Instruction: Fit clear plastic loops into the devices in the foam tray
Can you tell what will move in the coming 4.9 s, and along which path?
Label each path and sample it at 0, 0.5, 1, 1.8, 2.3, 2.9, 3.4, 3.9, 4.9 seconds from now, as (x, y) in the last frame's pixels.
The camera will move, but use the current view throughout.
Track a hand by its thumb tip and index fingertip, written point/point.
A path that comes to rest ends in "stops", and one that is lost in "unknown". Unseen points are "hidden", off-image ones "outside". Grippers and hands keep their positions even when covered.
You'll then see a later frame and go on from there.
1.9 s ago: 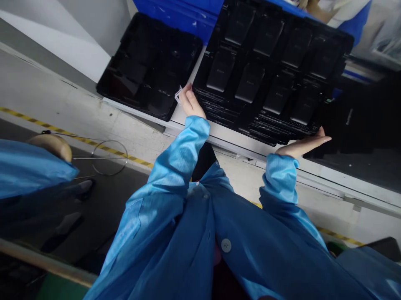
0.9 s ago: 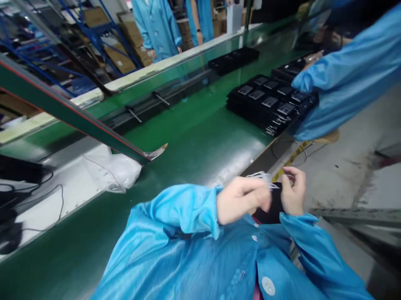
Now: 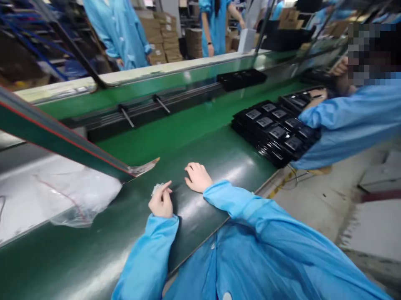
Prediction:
bunch of clear plastic loops: (157, 190) (152, 210) (154, 208) (162, 198) (167, 197) (164, 199) (188, 159) (224, 117) (225, 114)
left hand: (166, 189)/(169, 182) (161, 202)/(159, 198) (162, 200)/(160, 200) (168, 200)/(166, 196) (171, 200)/(171, 196) (169, 201)/(169, 197) (198, 163)/(198, 161) (233, 113)/(232, 111) (234, 110)/(233, 116)
right hand: (186, 178)/(186, 170) (198, 182)/(199, 174) (244, 180)/(243, 171) (303, 155)/(296, 146) (310, 150)/(301, 141) (297, 158)/(291, 149) (302, 161)/(297, 148) (333, 131)/(319, 132) (327, 128)/(315, 131)

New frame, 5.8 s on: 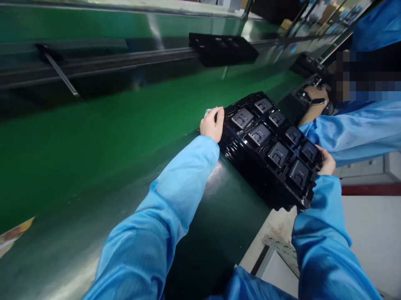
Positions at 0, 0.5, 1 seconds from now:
bunch of clear plastic loops: (208, 112) (213, 105) (209, 112)
left hand: (222, 109)/(224, 108) (233, 101)/(233, 105) (226, 108)/(229, 108)

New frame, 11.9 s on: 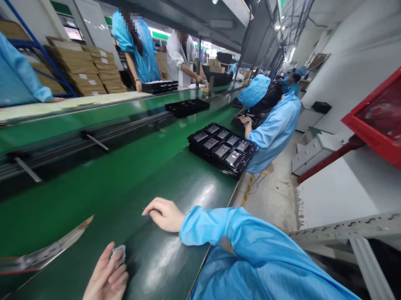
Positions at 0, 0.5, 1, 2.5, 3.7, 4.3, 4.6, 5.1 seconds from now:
bunch of clear plastic loops: (118, 254) (117, 259) (116, 265) (119, 265) stops
right hand: (151, 213)/(142, 217) (127, 230)/(120, 233) (128, 228)/(121, 232) (129, 228)/(123, 234) stops

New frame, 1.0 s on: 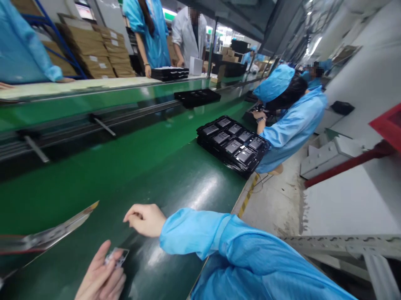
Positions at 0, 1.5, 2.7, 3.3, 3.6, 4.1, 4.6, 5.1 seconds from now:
left hand: (120, 264)/(112, 243) (109, 265)/(108, 269) (110, 264)/(111, 267) stops

